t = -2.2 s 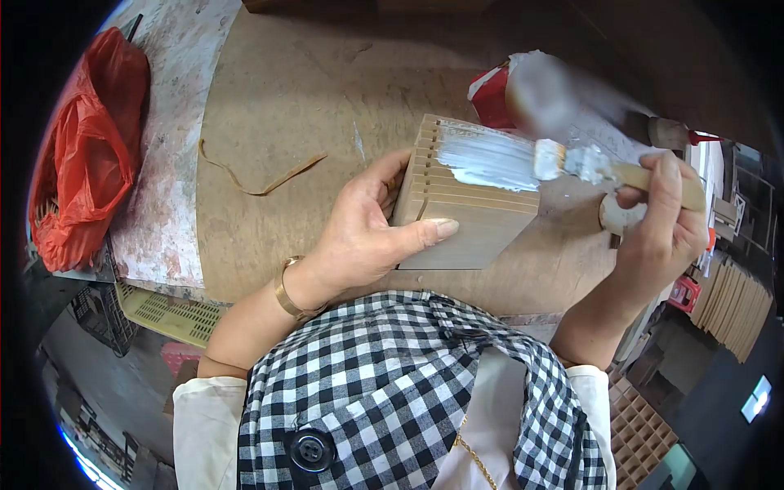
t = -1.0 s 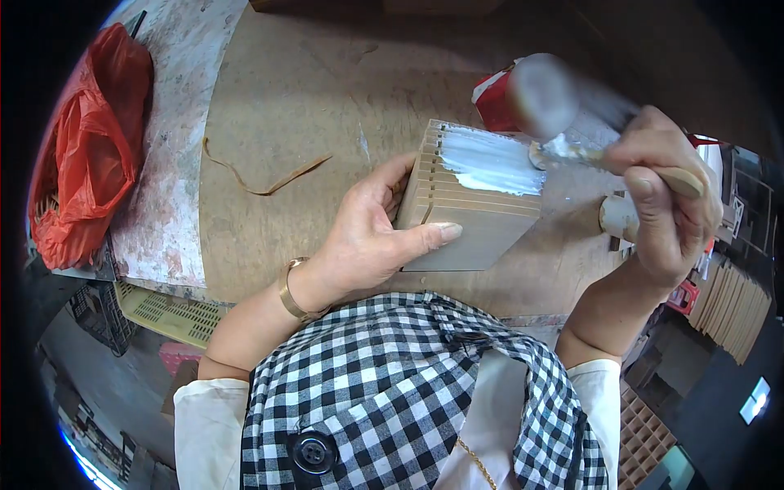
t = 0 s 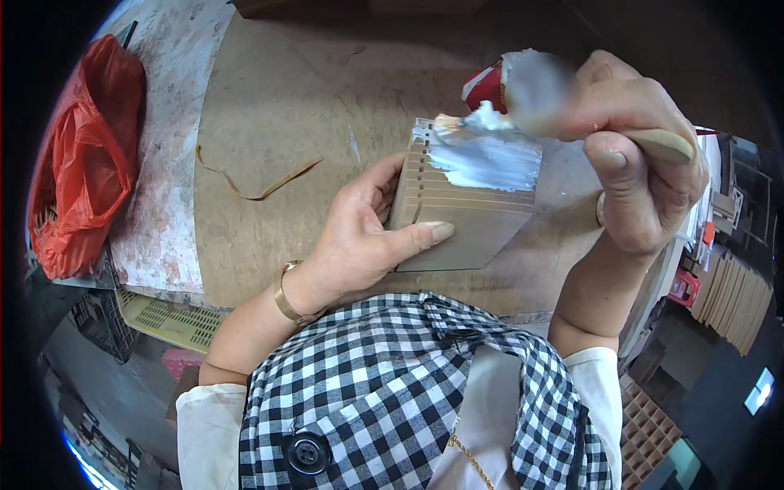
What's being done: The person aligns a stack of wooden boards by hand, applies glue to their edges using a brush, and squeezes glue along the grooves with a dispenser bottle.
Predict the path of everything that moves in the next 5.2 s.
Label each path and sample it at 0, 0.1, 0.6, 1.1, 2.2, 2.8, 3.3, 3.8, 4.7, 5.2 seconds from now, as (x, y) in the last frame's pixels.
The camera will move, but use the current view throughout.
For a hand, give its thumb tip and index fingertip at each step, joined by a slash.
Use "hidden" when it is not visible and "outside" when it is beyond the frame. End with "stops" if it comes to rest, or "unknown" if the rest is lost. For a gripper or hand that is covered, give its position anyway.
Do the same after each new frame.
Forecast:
wooden-handled glue brush: (557, 130) (568, 137) (634, 179) (598, 195) (612, 231) (518, 208) (637, 233) (563, 212) (546, 172) (592, 171)
right hand: (594, 153)/(561, 131) (598, 147)/(582, 139) (685, 208)/(664, 185) (629, 204)/(618, 195) (652, 259)/(633, 238) (552, 287)/(526, 210) (655, 242)/(643, 229) (590, 239)/(584, 219) (598, 144)/(579, 133) (669, 165)/(644, 140)

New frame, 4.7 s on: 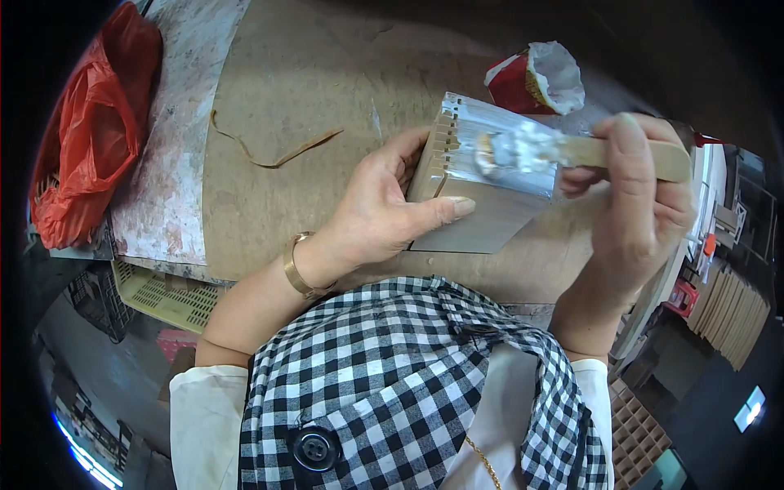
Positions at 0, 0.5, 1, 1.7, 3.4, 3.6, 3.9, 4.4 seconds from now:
wooden-handled glue brush: (576, 151) (618, 154) (537, 143) (526, 118) (520, 103) (530, 100) (637, 187) (525, 153)
right hand: (626, 127)/(607, 118) (688, 153)/(666, 130) (621, 133)/(592, 115) (600, 96)/(575, 80) (517, 101)/(505, 86) (608, 120)/(566, 88) (680, 196)/(667, 175) (577, 176)/(545, 139)

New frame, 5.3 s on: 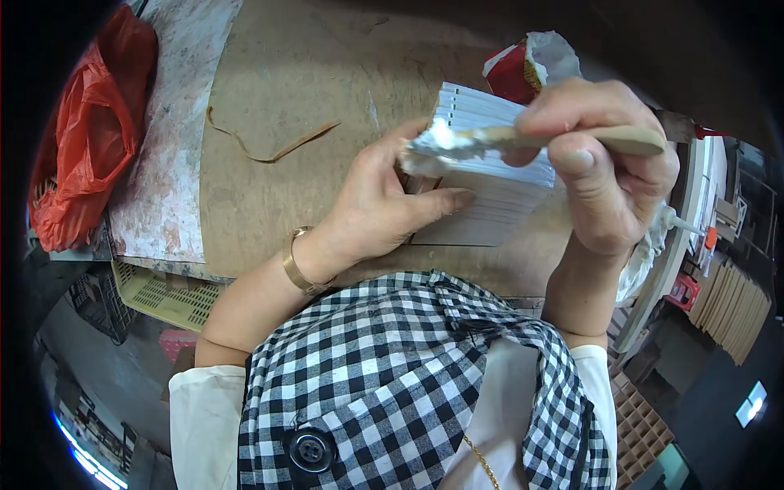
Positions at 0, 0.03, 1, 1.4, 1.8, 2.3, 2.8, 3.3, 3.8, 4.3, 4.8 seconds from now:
wooden-handled glue brush: (521, 137) (514, 132) (656, 212) (650, 175) (574, 107) (654, 149) (592, 110) (654, 121) (638, 154) (648, 187) (571, 134)
right hand: (579, 146)/(541, 115) (578, 144)/(535, 106) (688, 222)/(678, 211) (688, 182)/(679, 172) (600, 95)/(580, 82) (706, 151)/(690, 139) (631, 82)/(612, 77) (717, 133)/(695, 107) (682, 147)/(665, 145) (704, 189)/(690, 178) (623, 110)/(600, 101)

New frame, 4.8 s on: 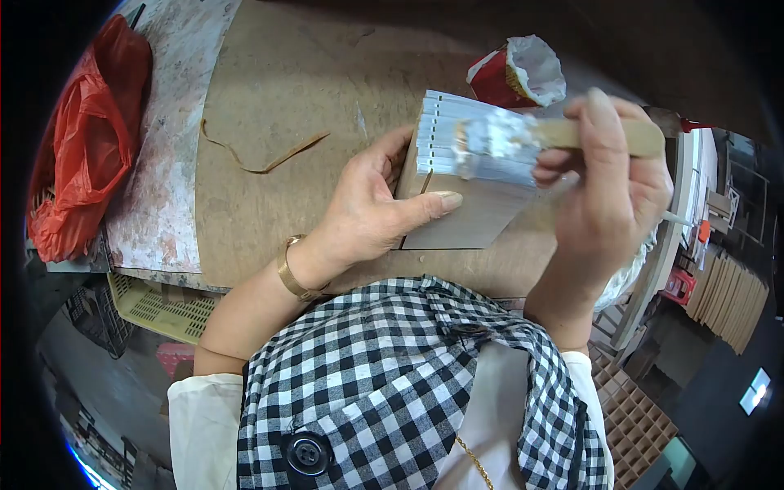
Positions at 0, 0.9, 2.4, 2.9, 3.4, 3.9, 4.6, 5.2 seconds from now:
stack of wooden boards: (472, 178) (470, 175) (277, 100) (285, 79) (302, 79) (307, 79) (295, 80) (295, 80)
small stack of grooved wooden boards: hidden hidden hidden hidden hidden hidden (486, 194) (503, 209)
wooden-handled glue brush: (551, 134) (536, 96) (588, 87) stops
left hand: (454, 207)/(441, 138) (453, 205)/(440, 138) (266, 67)/(291, 15) (264, 77)/outside (264, 129)/(318, 4) (266, 125)/(321, 5) (443, 227)/(543, 172) (468, 244)/(550, 204)
right hand: (598, 106)/(576, 99) (587, 70)/(567, 72) (640, 90)/(620, 86) (623, 184)/(621, 165) (607, 186)/(607, 169) (599, 181)/(601, 163) (607, 196)/(612, 178) (617, 208)/(619, 187)

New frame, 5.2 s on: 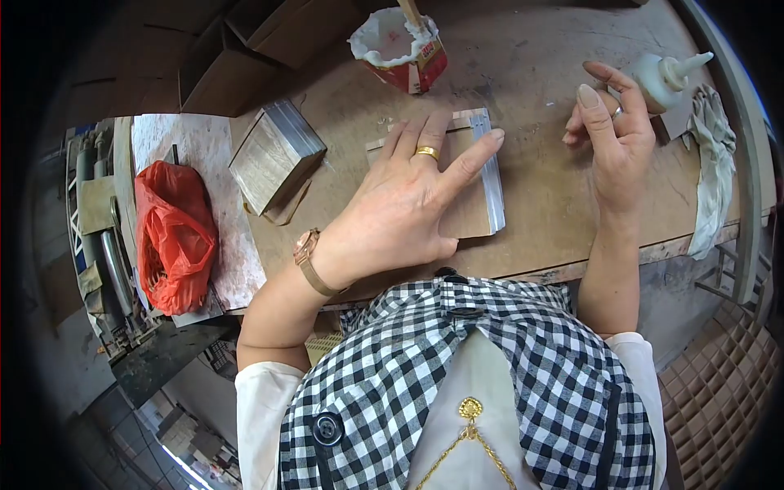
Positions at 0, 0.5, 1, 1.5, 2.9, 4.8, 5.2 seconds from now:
small stack of grooved wooden boards: (443, 175) (447, 177) (449, 179) (447, 189) (445, 200) hidden (416, 180)
white glue dispenser bottle: (655, 81) (655, 81) (655, 81) (655, 81) (647, 68) (415, 83) (431, 81)
left hand: (435, 223)/(494, 142) (434, 231)/(497, 151) (440, 247)/(504, 165) (453, 262)/(502, 184) (452, 236)/(456, 224) unknown

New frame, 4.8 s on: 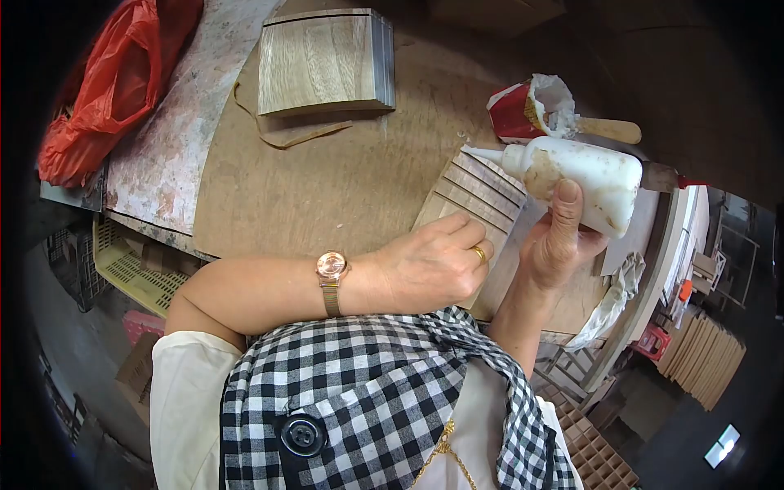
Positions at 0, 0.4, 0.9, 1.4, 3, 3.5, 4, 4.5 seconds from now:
white glue dispenser bottle: (576, 181) (578, 187) (598, 212) (605, 224) (575, 198) (601, 231) (618, 258) (582, 223)
right hand: (561, 183)/(594, 170) (565, 192)/(599, 175) (589, 218)/(620, 202) (597, 230)/(624, 218) (567, 208)/(605, 177) (594, 235)/(624, 217) (614, 261)/(641, 249) (574, 236)/(616, 199)

